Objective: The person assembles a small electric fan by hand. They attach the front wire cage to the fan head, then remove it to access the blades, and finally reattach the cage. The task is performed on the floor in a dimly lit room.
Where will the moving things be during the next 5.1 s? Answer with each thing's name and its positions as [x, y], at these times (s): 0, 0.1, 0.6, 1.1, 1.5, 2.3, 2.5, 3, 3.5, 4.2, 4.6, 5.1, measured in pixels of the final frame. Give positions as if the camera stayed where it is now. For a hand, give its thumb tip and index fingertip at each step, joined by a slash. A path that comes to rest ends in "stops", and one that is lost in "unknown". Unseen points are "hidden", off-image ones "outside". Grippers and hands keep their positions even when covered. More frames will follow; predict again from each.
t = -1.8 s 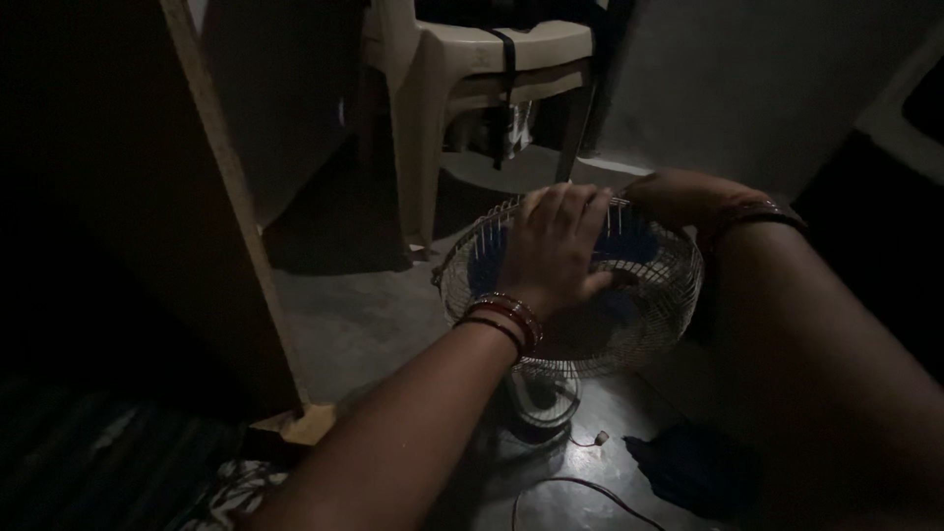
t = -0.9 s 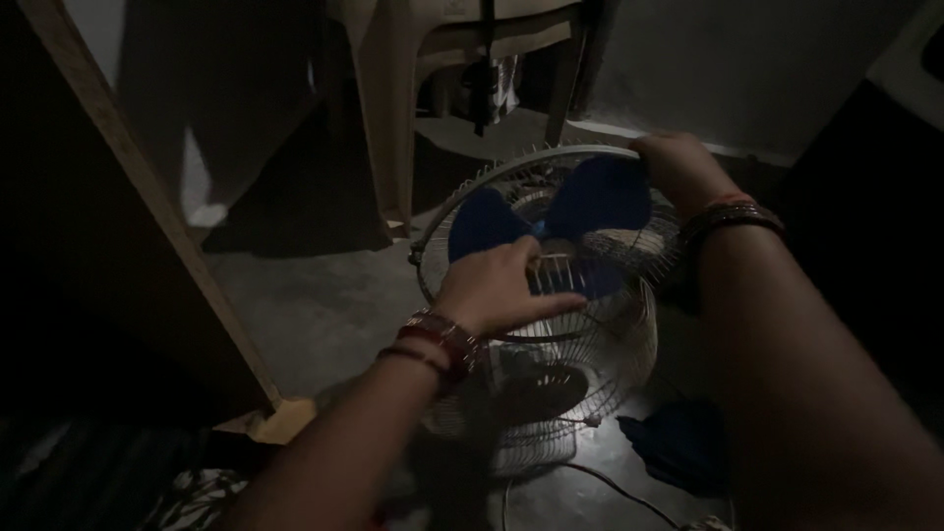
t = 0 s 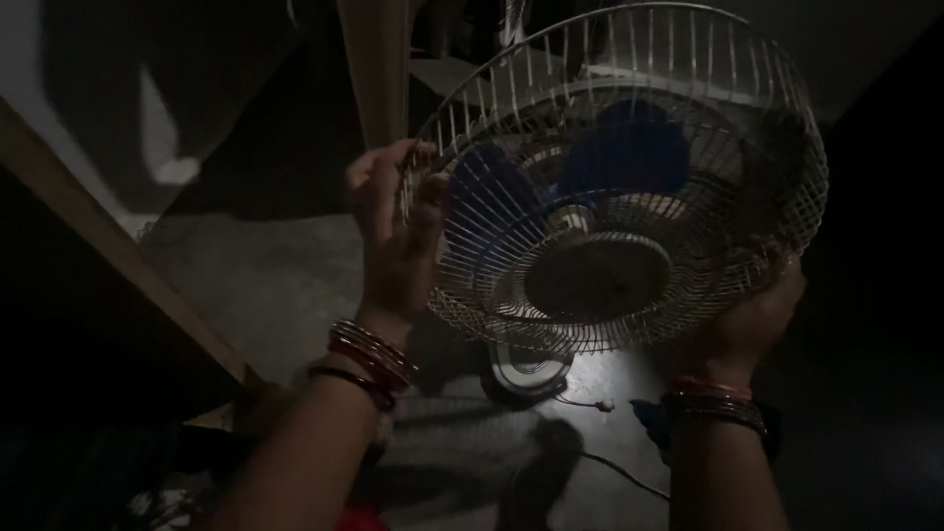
front wire fan cage: [612, 199] [604, 201] [591, 214] [594, 218] [589, 221] [589, 225] [593, 219] [598, 214] [603, 217] [599, 219] stops
left hand: [434, 191]/[422, 154] [437, 195]/[419, 146] [428, 220]/[394, 163] [443, 216]/[410, 164] [435, 224]/[409, 172] [440, 228]/[415, 170] [436, 225]/[411, 165] [455, 211]/[421, 153] [479, 203]/[442, 136] [484, 257]/[359, 196] [465, 253]/[406, 215] [485, 247]/[386, 204]
right hand: [754, 245]/[727, 229] [742, 251]/[729, 236] [762, 261]/[726, 224] [756, 271]/[734, 244] [751, 271]/[733, 256] [755, 280]/[729, 244] [763, 278]/[725, 234] [748, 281]/[741, 234] [756, 294]/[737, 248] [755, 262]/[751, 213] [742, 264]/[736, 233] [750, 267]/[737, 239]

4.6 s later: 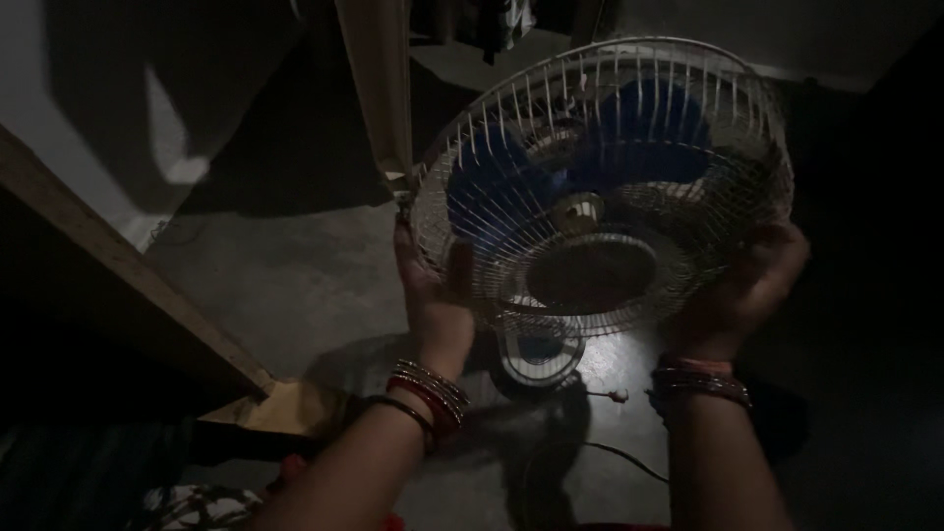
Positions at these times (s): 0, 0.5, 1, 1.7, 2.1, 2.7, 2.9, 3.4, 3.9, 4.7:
left hand: [473, 245]/[412, 207] [493, 238]/[391, 196] [491, 233]/[396, 189] [491, 235]/[402, 191] [484, 241]/[394, 196] [478, 232]/[403, 207] [477, 235]/[411, 221] [485, 218]/[403, 171] [495, 204]/[411, 167] [471, 213]/[403, 186]
right hand: [766, 249]/[760, 216] [775, 252]/[761, 221] [774, 251]/[752, 222] [758, 257]/[749, 231] [759, 250]/[750, 221] [734, 256]/[704, 237] [717, 244]/[701, 234] [747, 252]/[708, 226] [779, 252]/[736, 209] [756, 241]/[721, 216]

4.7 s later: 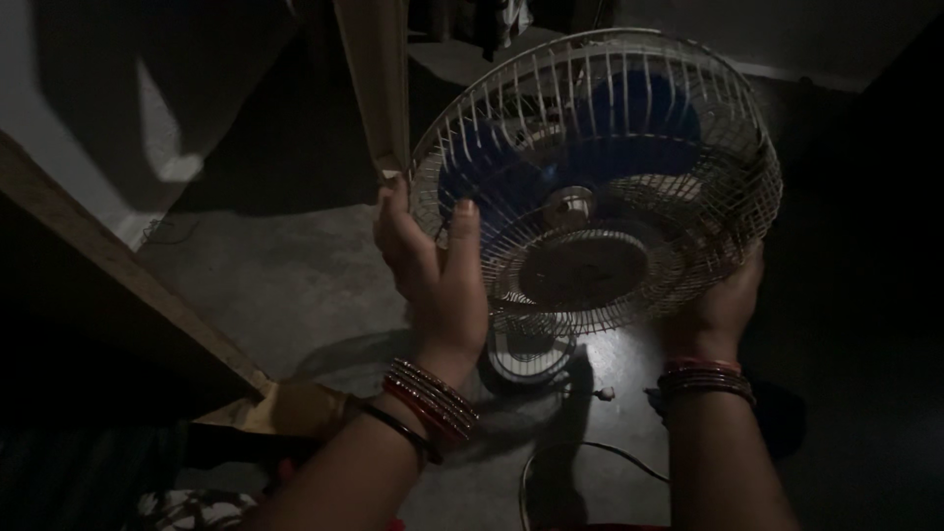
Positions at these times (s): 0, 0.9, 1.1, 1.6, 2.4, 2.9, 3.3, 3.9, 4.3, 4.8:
front wire fan cage: [593, 196] [594, 195] [598, 192] [604, 190] [591, 219] [565, 248] [569, 253] [566, 258] [556, 252] [547, 254]
table fan with blue blades: [571, 209] [570, 205] [571, 206] [571, 205] [562, 219] [561, 244] [566, 253] [563, 256] [556, 240] [554, 235]
left hand: [464, 208]/[395, 179] [499, 206]/[403, 163] [505, 213]/[400, 148] [520, 216]/[430, 136] [511, 238]/[431, 147] [500, 243]/[414, 155] [445, 224]/[380, 166] [391, 238]/[408, 229] [396, 229]/[401, 226] [467, 267]/[382, 204]
right hand: [752, 237]/[717, 212] [781, 250]/[737, 219] [782, 247]/[730, 202] [774, 257]/[736, 216] [776, 204]/[797, 170] [529, 48]/[570, 75] [532, 46]/[580, 82] [533, 55]/[573, 80] [543, 42]/[578, 75] [567, 41]/[584, 69]

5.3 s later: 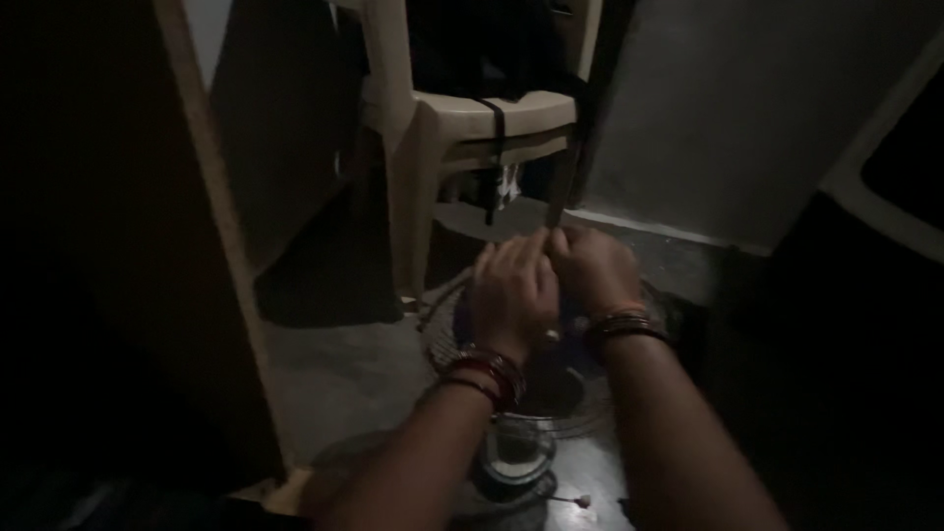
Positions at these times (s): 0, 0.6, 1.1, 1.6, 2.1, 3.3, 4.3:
front wire fan cage: [534, 342] [546, 346] [526, 372] [496, 377] [474, 445] [556, 258] [353, 231]
table fan with blue blades: [550, 333] [562, 336] [563, 344] [561, 352] [551, 349] stops
left hand: [542, 260]/[539, 230] [561, 274]/[526, 232] [540, 284]/[529, 245] [552, 290]/[534, 249] [563, 303]/[522, 238] [479, 155]/[431, 147] [251, 260]/[328, 240]
right hand: [555, 230]/[558, 244] [635, 246]/[616, 247] [626, 312]/[642, 287] [542, 369]/[597, 333] [490, 459]/[510, 401] [740, 282]/[726, 284] [374, 224]/[372, 177]

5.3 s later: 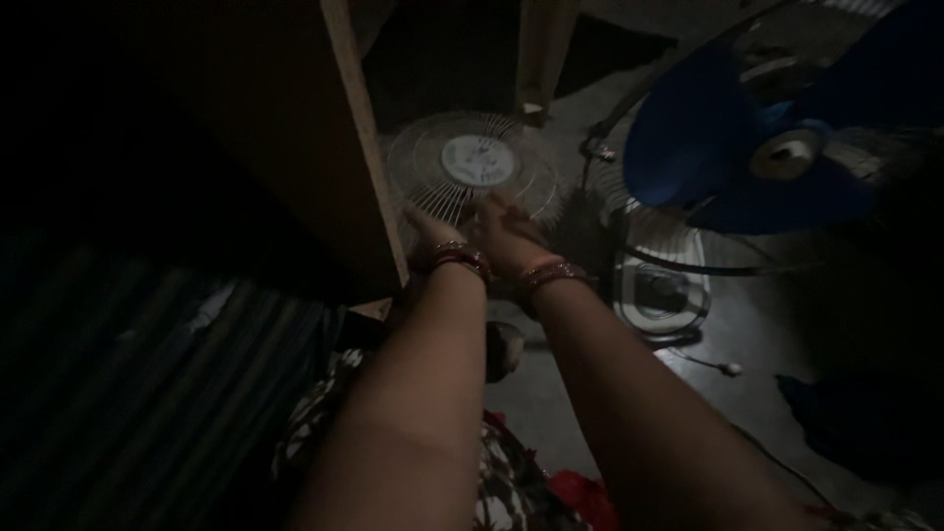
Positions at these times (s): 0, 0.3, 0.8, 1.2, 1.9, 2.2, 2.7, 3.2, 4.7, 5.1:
front wire fan cage: [475, 170] [471, 198] [513, 194] stops
left hand: [405, 212]/[433, 255] [449, 185]/[427, 193] outside outside [876, 5]/[889, 9] [877, 4]/[895, 1] [876, 2]/outside [874, 2]/outside [883, 2]/outside [891, 3]/outside
right hand: [479, 255]/[484, 240] [504, 140]/[491, 111] outside outside [757, 166]/[790, 147] [767, 169]/[803, 161] [784, 158]/[789, 159] [812, 156]/[783, 153] [752, 168]/[786, 153] [765, 172]/[784, 171]

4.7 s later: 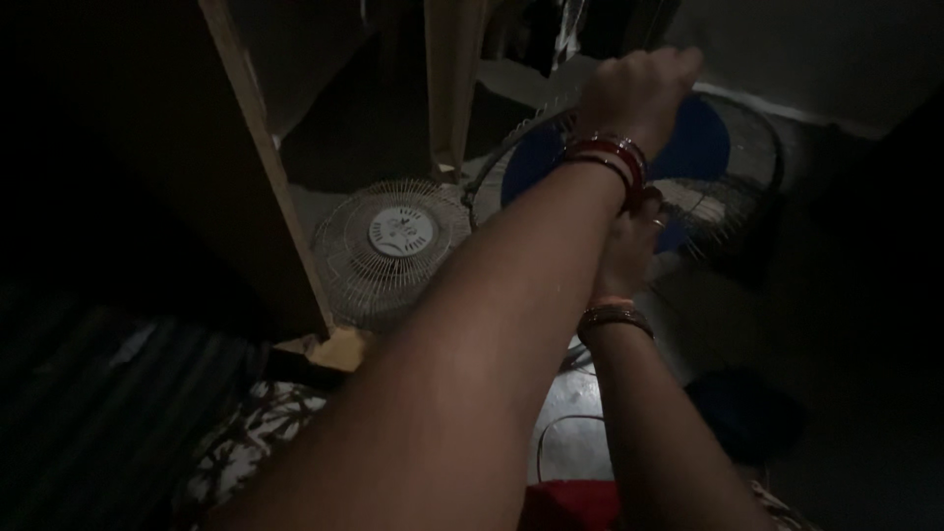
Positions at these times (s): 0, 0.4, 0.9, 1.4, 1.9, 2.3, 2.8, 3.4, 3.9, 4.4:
left hand: [662, 78]/[674, 71] [667, 79]/[675, 73] [672, 79]/[681, 71] [655, 87]/[670, 79] [652, 94]/[668, 80] [655, 102]/[668, 82] [647, 97]/[660, 89] [644, 93]/[659, 85] [645, 98]/[656, 90] [646, 100]/[663, 86]
right hand: [594, 206]/[620, 192] [607, 208]/[624, 206] [610, 208]/[613, 218] [620, 190]/[615, 213] [597, 217]/[610, 192] [591, 229]/[604, 206] [622, 193]/[624, 209] [590, 203]/[615, 190] [591, 202]/[643, 193] [645, 200]/[608, 194]

